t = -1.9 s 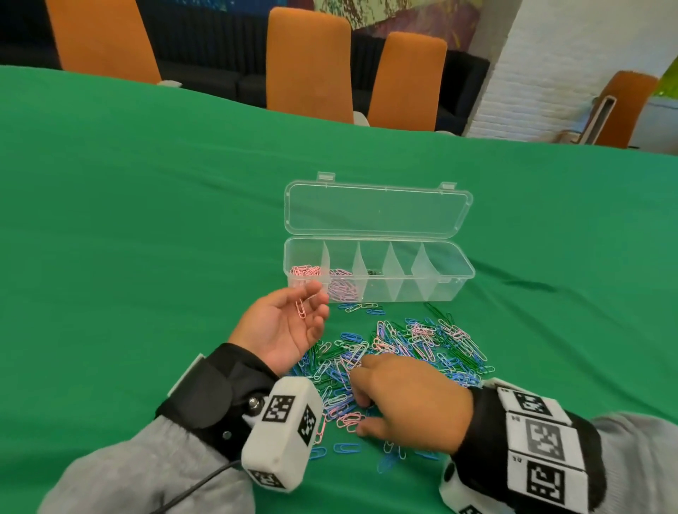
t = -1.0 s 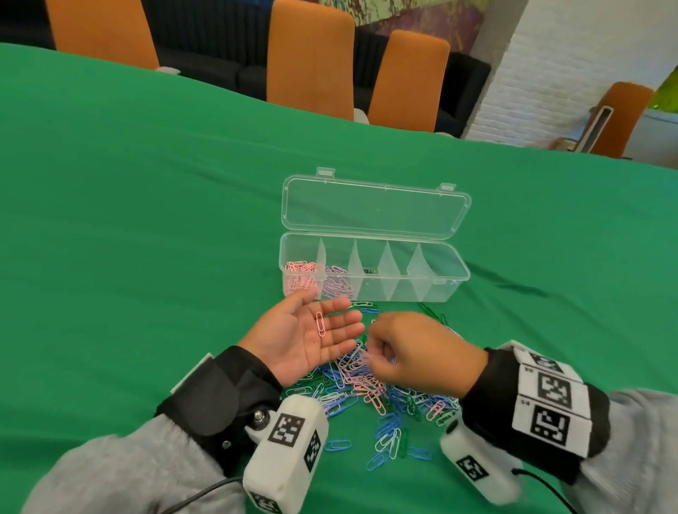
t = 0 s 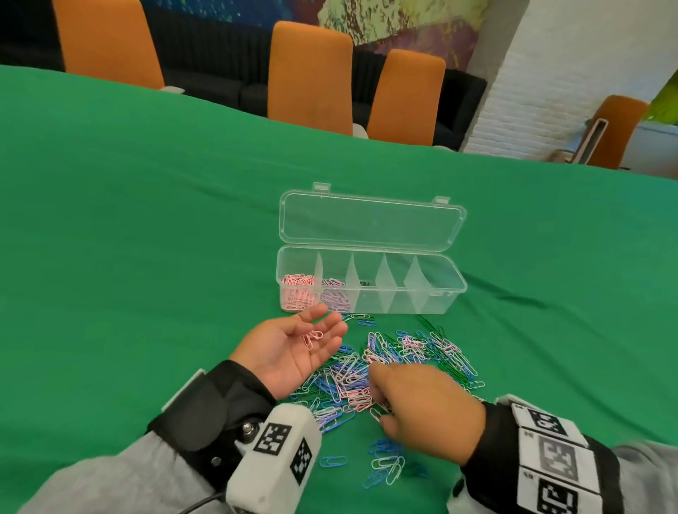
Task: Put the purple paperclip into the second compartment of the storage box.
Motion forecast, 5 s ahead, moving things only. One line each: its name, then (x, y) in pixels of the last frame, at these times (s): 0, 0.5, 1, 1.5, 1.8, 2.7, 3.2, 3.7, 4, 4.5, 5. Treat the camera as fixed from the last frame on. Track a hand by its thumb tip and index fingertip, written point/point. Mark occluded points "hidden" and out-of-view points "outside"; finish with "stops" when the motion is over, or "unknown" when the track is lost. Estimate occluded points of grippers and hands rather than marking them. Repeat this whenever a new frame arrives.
bunch of pink paperclips: (312, 338) (292, 339) (296, 359) (294, 356) (297, 359) (276, 350) (282, 350) (295, 362) (295, 361) (296, 363) (286, 354)
left hand: (318, 330)/(331, 312) (298, 320)/(323, 321) (299, 332)/(325, 339) (297, 331)/(326, 337) (301, 332)/(331, 342) (287, 335)/(301, 323) (294, 325)/(304, 337) (293, 318)/(330, 338) (295, 325)/(323, 340) (299, 332)/(322, 343) (298, 332)/(312, 343)
right hand: (381, 405)/(374, 392) (375, 413)/(378, 405) (396, 380)/(385, 386) (386, 372)/(377, 377) (371, 346)/(378, 354) (325, 423)/(323, 419) (339, 399)/(338, 397) (339, 385)/(340, 388) (367, 354)/(362, 358) (389, 404)/(382, 407) (344, 363)/(340, 359)

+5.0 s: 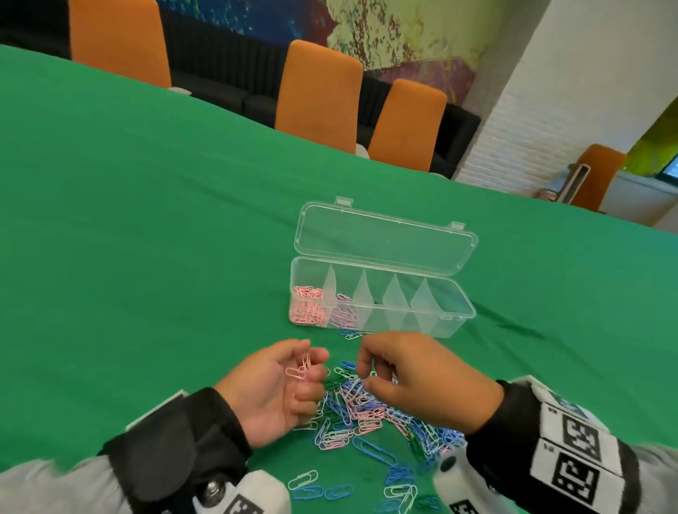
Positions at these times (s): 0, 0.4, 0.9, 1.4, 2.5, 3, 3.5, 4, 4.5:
bunch of pink paperclips: (301, 368) (293, 368) (297, 380) (301, 383) (290, 367) (297, 250) hidden hidden hidden
left hand: (314, 345)/(328, 358) (308, 344)/(310, 355) (311, 344)/(322, 358) (311, 343)/(333, 358) (302, 338)/(306, 355) (290, 216)/(307, 228) (290, 212)/(317, 224) (458, 388)/(460, 392) (466, 447)/(473, 421)
right hand: (360, 381)/(356, 377) (380, 403)/(380, 407) (385, 401)/(380, 400) (377, 459)/(380, 443) (414, 357)/(419, 354) (555, 313)/(526, 316) (579, 277)/(567, 273) (512, 310)/(512, 309) (504, 309)/(506, 311)

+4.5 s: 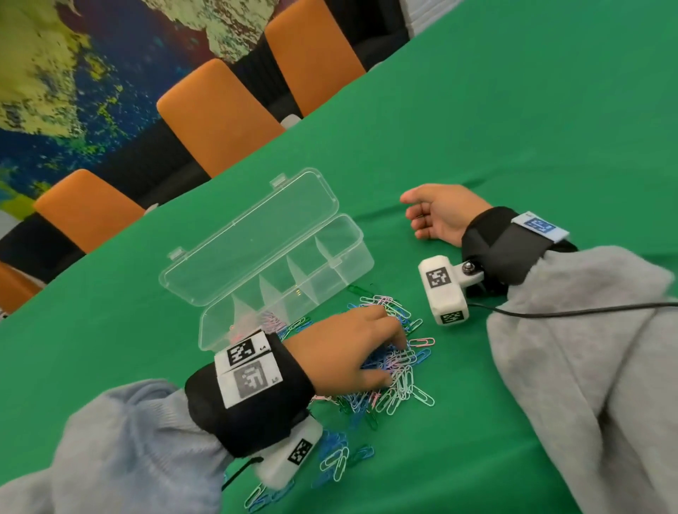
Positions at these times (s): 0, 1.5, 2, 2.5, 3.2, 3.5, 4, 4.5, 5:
small bunch of pink paperclips: hidden (355, 418) (361, 417) (325, 380) hidden hidden hidden (352, 363) (175, 315)
left hand: (394, 376)/(403, 342) (360, 391)/(368, 356) (366, 414)/(358, 408) (351, 349)/(352, 340) (374, 395)/(367, 385) (373, 384)/(362, 370) (373, 385)/(366, 371) (347, 372)/(335, 372) (186, 334)/(203, 305)

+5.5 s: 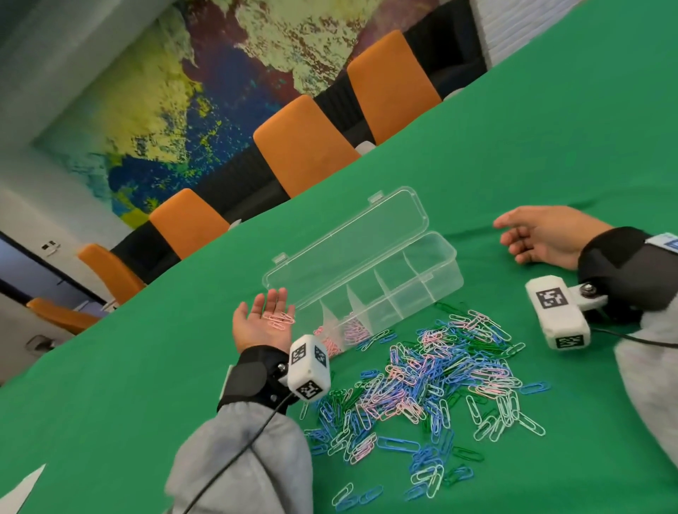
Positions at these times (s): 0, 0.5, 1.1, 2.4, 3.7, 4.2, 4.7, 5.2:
left hand: (248, 304)/(263, 297) (259, 291)/(265, 285) (496, 381)/(501, 368) (496, 360)/(489, 347) (324, 320)/(326, 311) (231, 327)/(243, 323) (230, 356)/(236, 352) (213, 371)/(215, 367)
right hand: (498, 221)/(495, 225) (498, 222)/(495, 225) (497, 223)/(500, 224) (498, 225)/(499, 226) (496, 224)/(499, 228) (503, 223)/(498, 227) (490, 221)/(476, 227) (283, 487)/(274, 483)

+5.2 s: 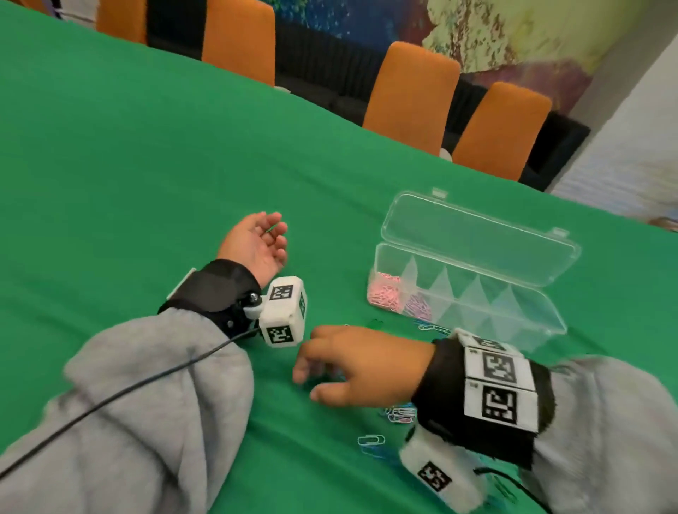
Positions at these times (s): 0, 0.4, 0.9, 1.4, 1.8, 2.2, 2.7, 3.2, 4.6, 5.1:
left hand: (266, 218)/(278, 218) (326, 232)/(335, 234) (322, 249)/(330, 248) (381, 292)/(387, 298) (358, 277)/(365, 285) (359, 279)/(367, 286) (360, 278)/(369, 285) stops
right hand: (311, 390)/(294, 377) (388, 393)/(395, 397) (343, 318)/(324, 326) (476, 376)/(476, 390) (461, 363)/(447, 367) (491, 375)/(482, 381) (481, 365)/(485, 374) (500, 373)/(499, 381) (505, 370)/(499, 362) (464, 392)/(464, 385)

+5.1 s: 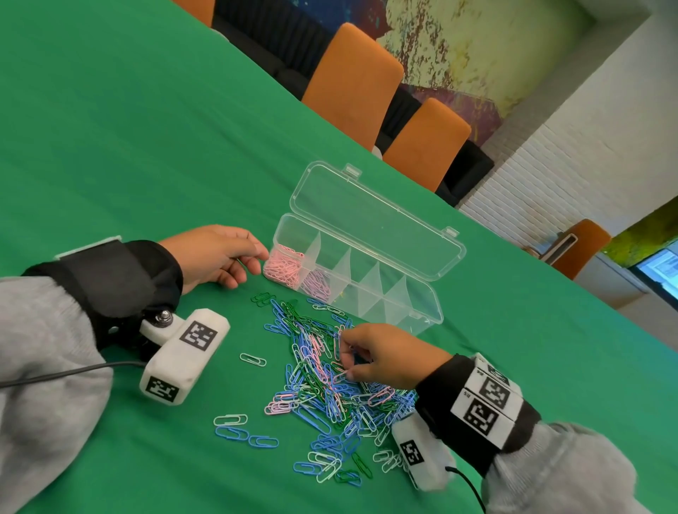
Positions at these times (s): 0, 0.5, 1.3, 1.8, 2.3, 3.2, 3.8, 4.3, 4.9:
purple paperclip: (385, 328) (388, 315) hidden hidden hidden hidden hidden hidden hidden
right hand: (344, 371)/(344, 365) (385, 315)/(370, 298) (412, 220)/(378, 232) (335, 332)/(322, 333) (310, 365)/(298, 359) (327, 332)/(314, 322) (359, 257)/(358, 250) (285, 408)/(275, 389) (295, 377)/(299, 374)

